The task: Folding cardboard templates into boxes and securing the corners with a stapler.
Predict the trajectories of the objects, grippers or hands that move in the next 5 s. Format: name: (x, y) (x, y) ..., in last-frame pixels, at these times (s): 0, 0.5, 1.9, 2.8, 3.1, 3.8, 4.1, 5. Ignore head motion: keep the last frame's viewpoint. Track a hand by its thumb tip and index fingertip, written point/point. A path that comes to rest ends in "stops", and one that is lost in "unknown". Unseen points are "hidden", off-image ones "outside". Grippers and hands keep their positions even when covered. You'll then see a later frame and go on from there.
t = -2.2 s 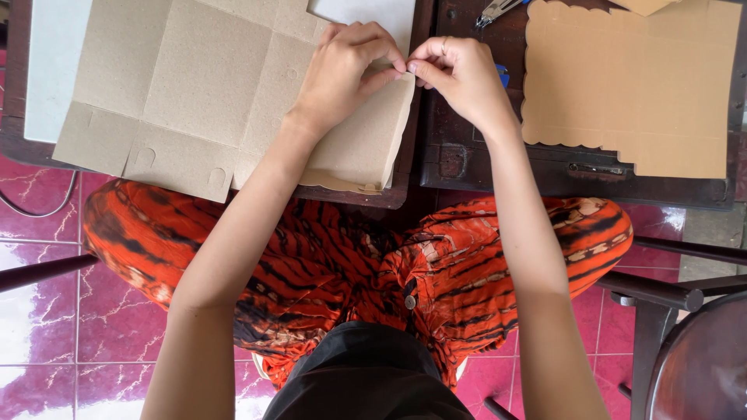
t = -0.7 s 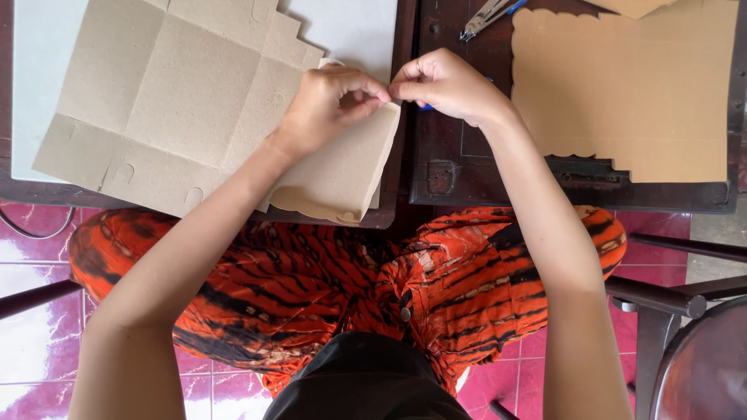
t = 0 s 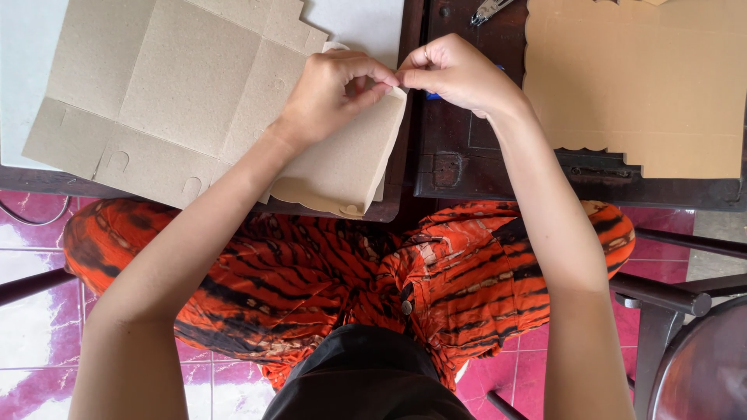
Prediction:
left hand: (389, 86)/(397, 86) (390, 84)/(396, 86) (382, 85)/(381, 87) (386, 82)/(383, 83) (391, 87)/(386, 89) (397, 93)/(376, 101) (395, 89)/(377, 83) (392, 88)/(388, 89)
right hand: (401, 79)/(399, 92) (399, 80)/(398, 92) (395, 78)/(407, 97) (392, 77)/(399, 89) (391, 74)/(402, 90) (392, 78)/(409, 94) (392, 73)/(410, 88) (394, 78)/(414, 84)

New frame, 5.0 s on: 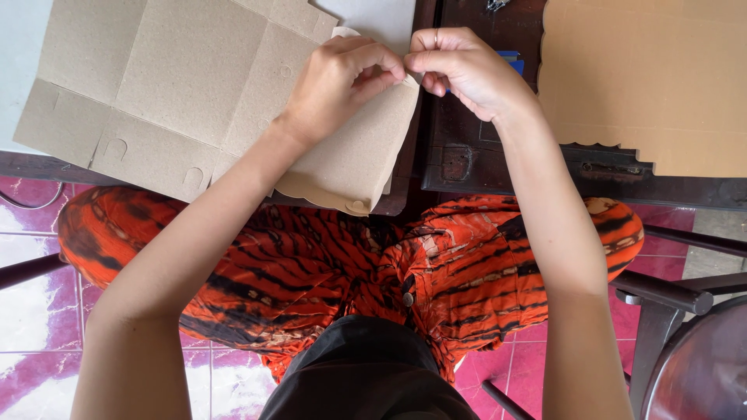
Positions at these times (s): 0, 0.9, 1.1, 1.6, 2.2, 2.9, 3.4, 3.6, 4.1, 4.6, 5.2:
right hand: (405, 65)/(426, 72) (409, 68)/(416, 86) (409, 63)/(416, 86) (408, 65)/(415, 83) (409, 64)/(423, 88) (405, 66)/(431, 89) (402, 73)/(413, 87) (402, 74)/(412, 86) (402, 74)/(410, 88) (405, 70)/(410, 80) (403, 66)/(409, 81)

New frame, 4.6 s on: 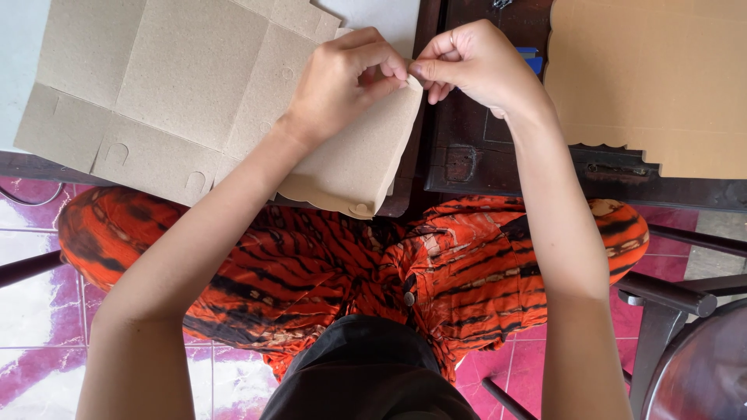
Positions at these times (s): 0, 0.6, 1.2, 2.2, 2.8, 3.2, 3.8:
left hand: (403, 75)/(401, 82) (399, 72)/(399, 78) (398, 69)/(394, 77) (408, 75)/(397, 77) (415, 82)/(401, 58) (414, 72)/(400, 62) (415, 74)/(405, 75)
right hand: (409, 69)/(414, 79) (407, 65)/(414, 80) (408, 68)/(414, 85) (413, 64)/(416, 80) (404, 88)/(416, 76) (423, 66)/(423, 70) (419, 69)/(419, 75)

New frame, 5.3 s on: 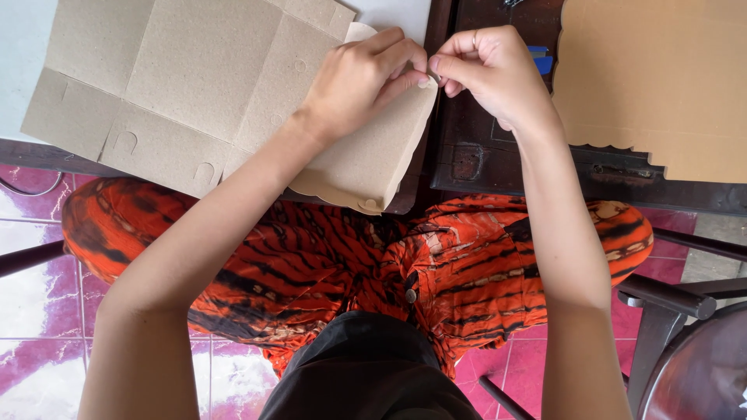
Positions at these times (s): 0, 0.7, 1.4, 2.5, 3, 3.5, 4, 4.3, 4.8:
brown cardboard box template: (244, 83) (246, 85) (251, 82) hidden (383, 78) (396, 52) (392, 43) (383, 37) (378, 34)
left hand: (428, 75)/(418, 66) (428, 73)/(415, 66) (402, 62)/(403, 47) unknown
right hand: (432, 62)/(431, 78) (434, 71)/(436, 89) (452, 71)/(446, 78) (408, 91)/(410, 19) (392, 217)/(351, 98) (404, 176)/(370, 98) (400, 108)/(395, 97) (394, 127)/(396, 85) (418, 112)/(402, 90)

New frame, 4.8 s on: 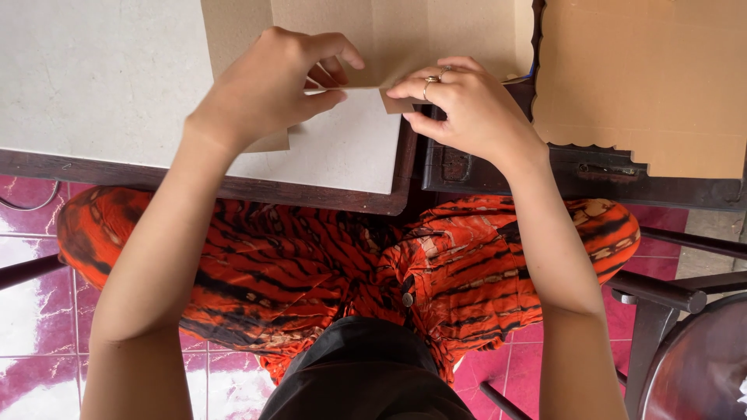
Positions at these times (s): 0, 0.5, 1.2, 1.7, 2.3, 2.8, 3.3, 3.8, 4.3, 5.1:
brown cardboard box template: (368, 41) (377, 33) (378, 15) (357, 19) (377, 12) (384, 7) outside (387, 6) (389, 14) (389, 15)
left hand: (337, 95)/(356, 71) (355, 102)/(353, 94) (281, 186)/(326, 95) (272, 70)/(221, 109) (353, 82)/(337, 83) (347, 82)/(339, 102) (344, 87)/(339, 97) (350, 61)/(337, 68) (350, 60)/(321, 81) (351, 57)/(327, 84)
right hand: (408, 114)/(392, 94) (381, 108)/(387, 80) (410, 77)/(426, 76) (411, 90)/(404, 97) (366, 99)/(372, 105) (346, 100)/(367, 115) (360, 100)/(369, 123) (349, 117)/(354, 131) (367, 120)/(356, 127) (365, 120)/(356, 144)

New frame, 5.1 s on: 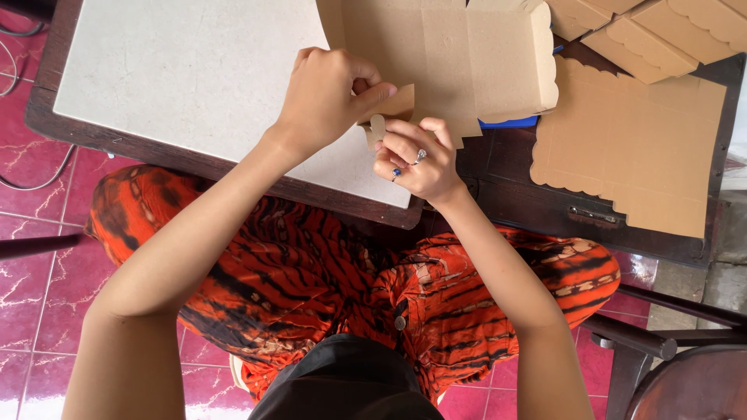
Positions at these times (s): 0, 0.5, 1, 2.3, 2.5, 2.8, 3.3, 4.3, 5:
left hand: (391, 87)/(367, 106) (397, 91)/(374, 107) (392, 100)/(369, 116) (377, 96)/(367, 107) (378, 96)/(367, 105) (378, 94)/(368, 104) (381, 103)/(373, 109) (382, 93)/(366, 108) (386, 95)/(370, 108)
right hand: (397, 139)/(386, 159) (397, 137)/(387, 160) (389, 128)/(389, 152) (377, 126)/(379, 143) (378, 128)/(379, 144) (379, 127)/(382, 146) (380, 131)/(381, 146) (373, 128)/(379, 144) (370, 127)/(373, 143)

